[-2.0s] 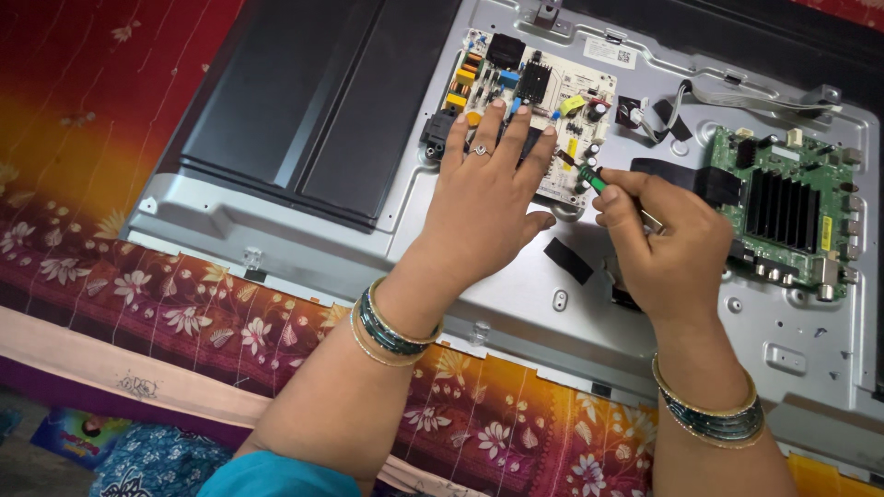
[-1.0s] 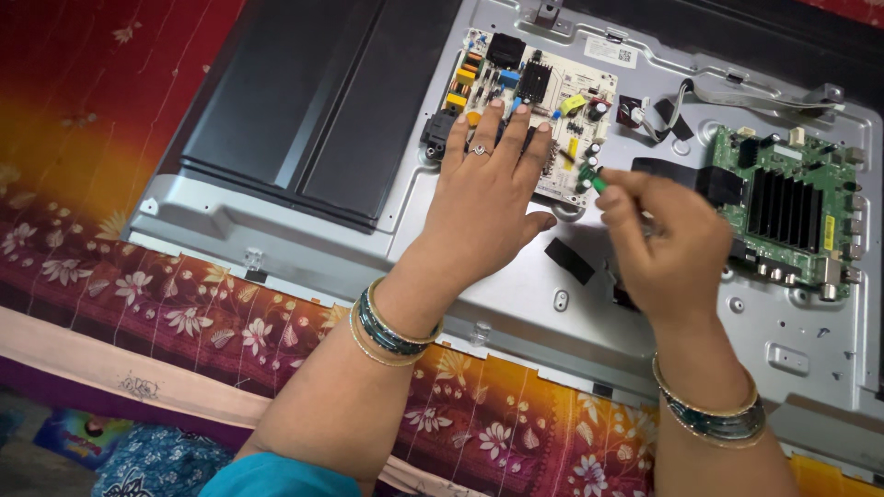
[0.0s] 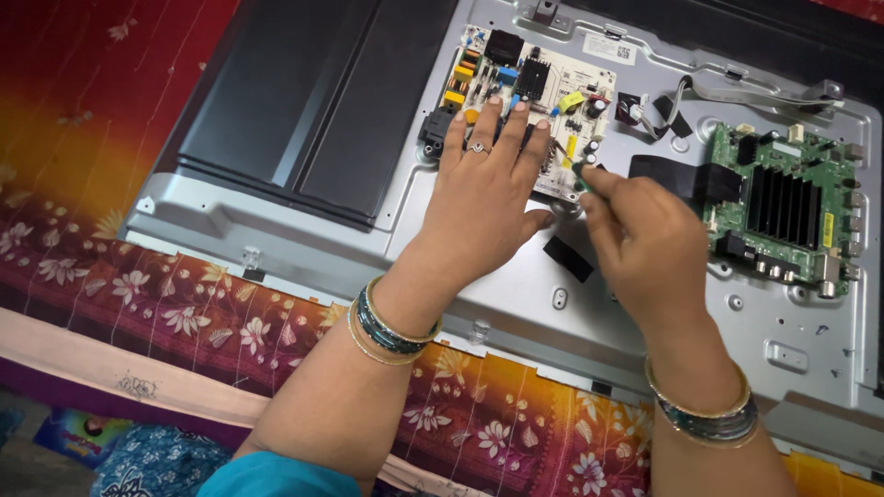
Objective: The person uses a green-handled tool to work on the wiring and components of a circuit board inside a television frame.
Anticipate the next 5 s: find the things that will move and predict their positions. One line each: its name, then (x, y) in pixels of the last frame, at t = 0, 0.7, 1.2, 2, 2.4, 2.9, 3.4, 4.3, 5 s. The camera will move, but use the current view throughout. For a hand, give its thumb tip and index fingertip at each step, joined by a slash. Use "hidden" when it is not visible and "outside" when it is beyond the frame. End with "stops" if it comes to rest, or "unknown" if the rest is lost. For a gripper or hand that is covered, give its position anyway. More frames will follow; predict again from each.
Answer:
green-handled screwdriver: (581, 181) (592, 180) (633, 168) (588, 185) (596, 185) (578, 194) (599, 185) (592, 189) (574, 199)
right hand: (587, 200)/(591, 184) (597, 187)/(601, 180) (656, 168)/(642, 161) (595, 190)/(595, 179) (610, 188)/(606, 184) (580, 200)/(585, 193) (617, 187)/(611, 185) (607, 191)/(600, 187) (580, 203)/(583, 203)

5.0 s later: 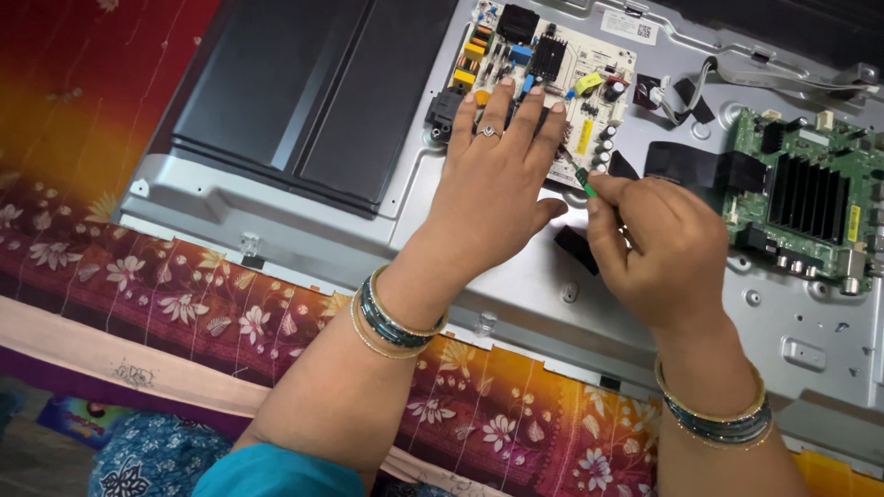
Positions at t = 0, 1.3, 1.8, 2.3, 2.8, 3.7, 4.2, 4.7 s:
right hand: (596, 195)/(600, 195) (590, 203)/(591, 193) (620, 194)/(616, 188) (599, 199)/(602, 193) (603, 198)/(604, 191) (594, 200)/(596, 190) (606, 196)/(610, 189) (607, 195)/(606, 189)

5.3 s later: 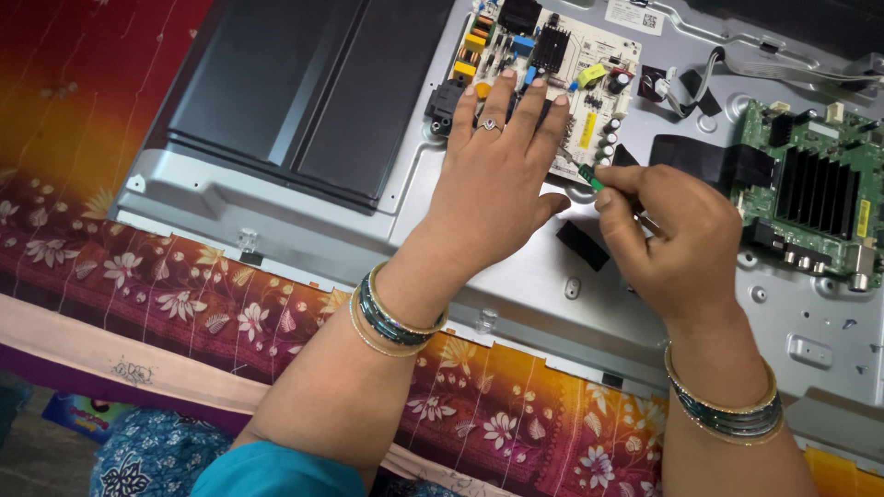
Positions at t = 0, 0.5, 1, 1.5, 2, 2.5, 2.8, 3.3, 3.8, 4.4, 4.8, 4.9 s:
right hand: (607, 191)/(611, 185) (616, 191)/(617, 188) (603, 193)/(606, 187) (605, 194)/(607, 187) (614, 189)/(614, 185) (604, 190)/(608, 181) (604, 192)/(608, 188) (619, 186)/(618, 184) (604, 190)/(608, 185) (609, 190)/(612, 184) (624, 183)/(625, 185) (625, 183)/(624, 181)

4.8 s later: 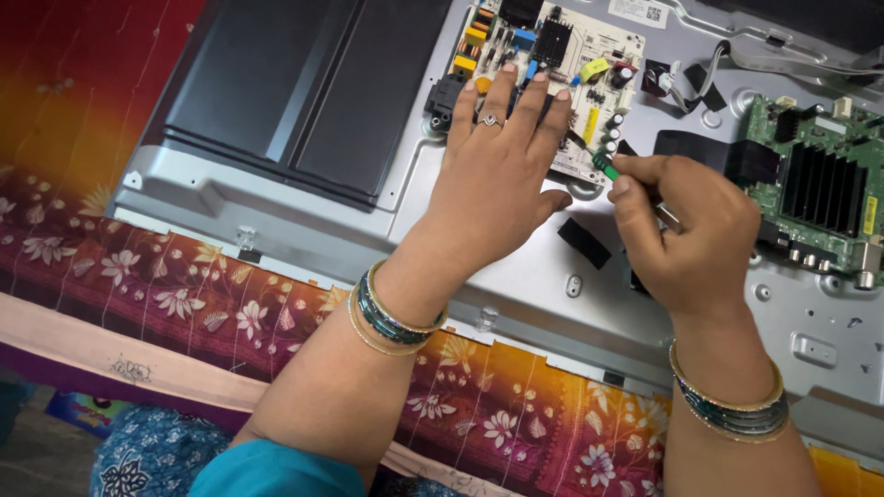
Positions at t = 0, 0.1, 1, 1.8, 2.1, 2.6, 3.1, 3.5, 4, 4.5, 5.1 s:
green-handled screwdriver: (610, 171) (612, 170) (625, 169) (597, 170) (624, 165) (622, 163) (604, 168) (608, 166) (614, 162) (596, 159) (611, 155)
right hand: (627, 179)/(628, 181) (627, 179)/(627, 176) (644, 178)/(641, 174) (598, 188)/(608, 185) (638, 171)/(635, 173) (632, 170)/(633, 161) (606, 177)/(618, 178) (614, 175)/(617, 169) (620, 170)/(625, 170) (593, 187)/(603, 179) (610, 172)/(620, 155)

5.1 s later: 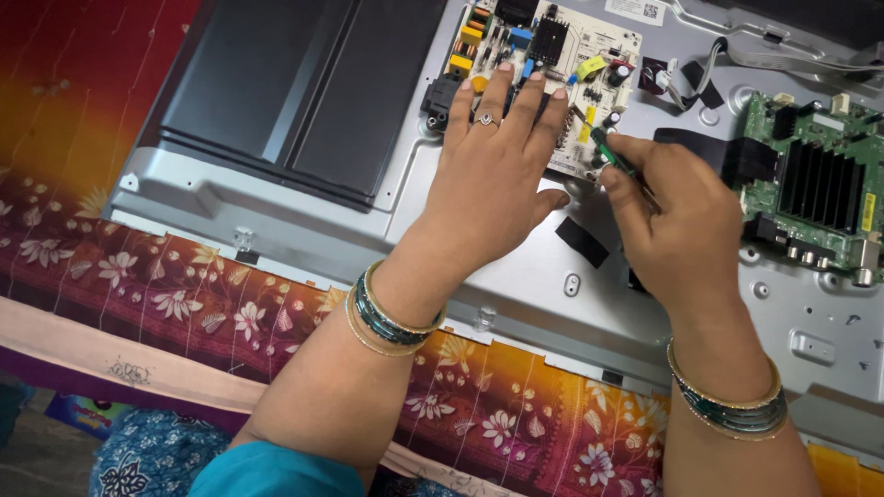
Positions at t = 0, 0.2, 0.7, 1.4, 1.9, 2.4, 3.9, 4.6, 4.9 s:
green-handled screwdriver: (609, 153) (614, 156) (594, 156) (613, 158) (609, 159) (609, 160) (603, 171) (617, 169) (610, 170)
right hand: (608, 170)/(618, 154) (615, 167)/(625, 165) (594, 183)/(598, 163) (618, 167)/(624, 161) (612, 169)/(618, 160) (614, 172)/(621, 167) (606, 182)/(614, 176) (633, 178)/(630, 168) (623, 179)/(623, 177)

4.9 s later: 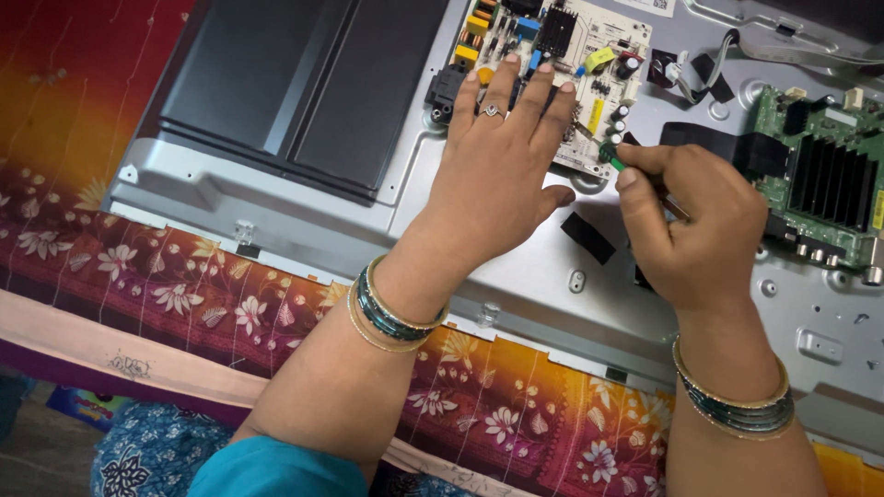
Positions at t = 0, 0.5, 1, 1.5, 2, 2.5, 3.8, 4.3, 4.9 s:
green-handled screwdriver: (617, 163) (602, 162) (622, 169) (603, 168) (634, 163) (618, 171) (619, 173) (605, 177) (603, 177)
right hand: (631, 172)/(631, 170) (605, 182)/(614, 172) (640, 178)/(638, 167) (606, 181)/(617, 183) (645, 172)/(644, 160) (624, 176)/(629, 170) (636, 181)/(638, 169) (608, 185)/(614, 181) (602, 189)/(614, 190)

